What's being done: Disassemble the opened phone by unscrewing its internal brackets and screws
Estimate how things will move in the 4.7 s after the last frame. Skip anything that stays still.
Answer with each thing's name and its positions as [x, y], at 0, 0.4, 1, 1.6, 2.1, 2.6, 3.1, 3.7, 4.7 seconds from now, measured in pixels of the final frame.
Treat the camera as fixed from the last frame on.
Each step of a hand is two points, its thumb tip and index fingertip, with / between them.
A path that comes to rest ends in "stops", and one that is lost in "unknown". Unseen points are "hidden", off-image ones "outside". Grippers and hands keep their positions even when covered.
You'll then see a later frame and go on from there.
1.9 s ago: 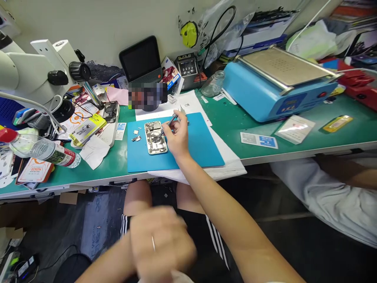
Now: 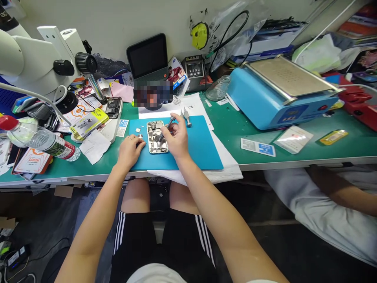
slim dark precision screwdriver: [168, 125] [167, 126] [167, 127] [168, 126] [169, 127] [162, 129] [157, 132] [157, 131] [172, 128]
left hand: [143, 143]/[143, 145] [140, 142]/[144, 142] [140, 142]/[142, 140] [138, 142]/[140, 140] [135, 140]/[137, 141] [135, 140]/[137, 144] [135, 140]/[137, 144] [137, 141]/[138, 144] [151, 143]/[152, 141]
right hand: [162, 127]/[169, 115] [162, 127]/[169, 116] [162, 127]/[169, 115] [163, 127]/[170, 115] [162, 128]/[170, 116] [157, 132]/[162, 119] [152, 135]/[155, 122] [153, 135]/[156, 122] [165, 129]/[174, 116]

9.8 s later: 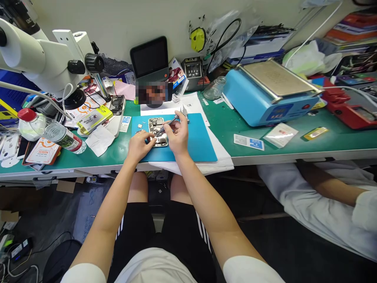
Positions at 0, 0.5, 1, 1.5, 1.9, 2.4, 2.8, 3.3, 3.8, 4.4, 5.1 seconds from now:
left hand: [154, 139]/[155, 137] [148, 140]/[148, 139] [150, 140]/[149, 139] [152, 140]/[151, 141] [152, 139]/[148, 148] stops
right hand: [165, 124]/[173, 113] [168, 125]/[177, 113] [165, 126]/[171, 113] [162, 128]/[167, 115] [162, 128]/[167, 115] [162, 129]/[166, 116] [163, 127]/[168, 114] [163, 128]/[167, 115] [162, 128]/[167, 114] [163, 127]/[168, 114] [162, 129]/[166, 116]

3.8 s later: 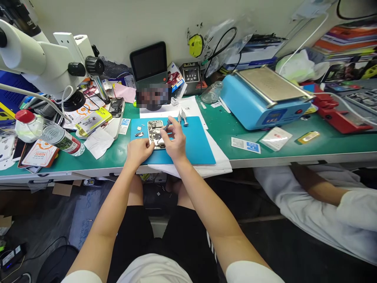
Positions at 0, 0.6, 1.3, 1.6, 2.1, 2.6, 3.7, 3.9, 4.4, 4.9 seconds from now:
right hand: [162, 131]/[167, 118] [163, 130]/[168, 117] [162, 132]/[166, 119] [161, 133]/[164, 120] [160, 133]/[163, 120] [160, 133]/[162, 121] [161, 136]/[157, 124] stops

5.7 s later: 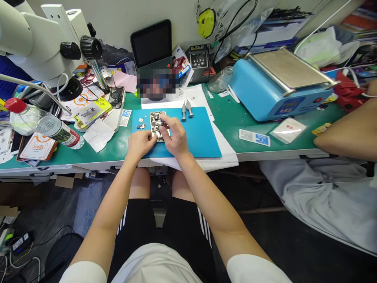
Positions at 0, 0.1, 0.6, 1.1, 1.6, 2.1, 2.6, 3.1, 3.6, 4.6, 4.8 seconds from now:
slim dark precision screwdriver: [162, 123] [162, 122] [163, 123] [163, 122] [161, 123] [162, 123] [163, 124] [163, 123] [169, 121] [158, 126] [157, 127]
left hand: [156, 135]/[151, 142] [156, 135]/[151, 142] [155, 136]/[151, 142] [156, 136]/[151, 142] [156, 136]/[150, 143] [156, 136]/[150, 142] [156, 136]/[151, 143] [150, 129]/[146, 140] [136, 123]/[138, 136] stops
right hand: [162, 128]/[158, 116] [163, 127]/[158, 116] [165, 127]/[159, 116] [164, 127]/[159, 116] [163, 127]/[159, 116] [162, 127]/[159, 117] [162, 128]/[158, 118] [162, 127]/[159, 117] [166, 126]/[173, 111] [159, 128]/[160, 116] [158, 128]/[156, 118]

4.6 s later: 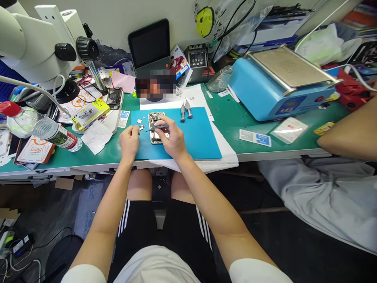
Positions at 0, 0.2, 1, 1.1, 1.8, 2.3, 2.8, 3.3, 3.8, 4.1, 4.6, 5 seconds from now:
slim dark precision screwdriver: [157, 128] [156, 129] [155, 130] [155, 130] [168, 124] stops
left hand: [136, 126]/[138, 137] [136, 126]/[139, 137] [138, 126]/[139, 137] [138, 126]/[139, 137] [149, 134]/[150, 134] [154, 137]/[155, 136] [154, 137]/[155, 137] [154, 137]/[155, 137] [154, 137]/[155, 137] [155, 137]/[155, 139] stops
right hand: [157, 130]/[158, 118] [156, 130]/[154, 120] [155, 131]/[152, 121] [154, 131]/[152, 121] [170, 124]/[179, 110] [168, 124]/[174, 111] [168, 124]/[175, 112] [168, 124]/[175, 112] [169, 125]/[176, 111] [169, 125]/[175, 112] [168, 125]/[174, 113] [165, 126]/[172, 113]

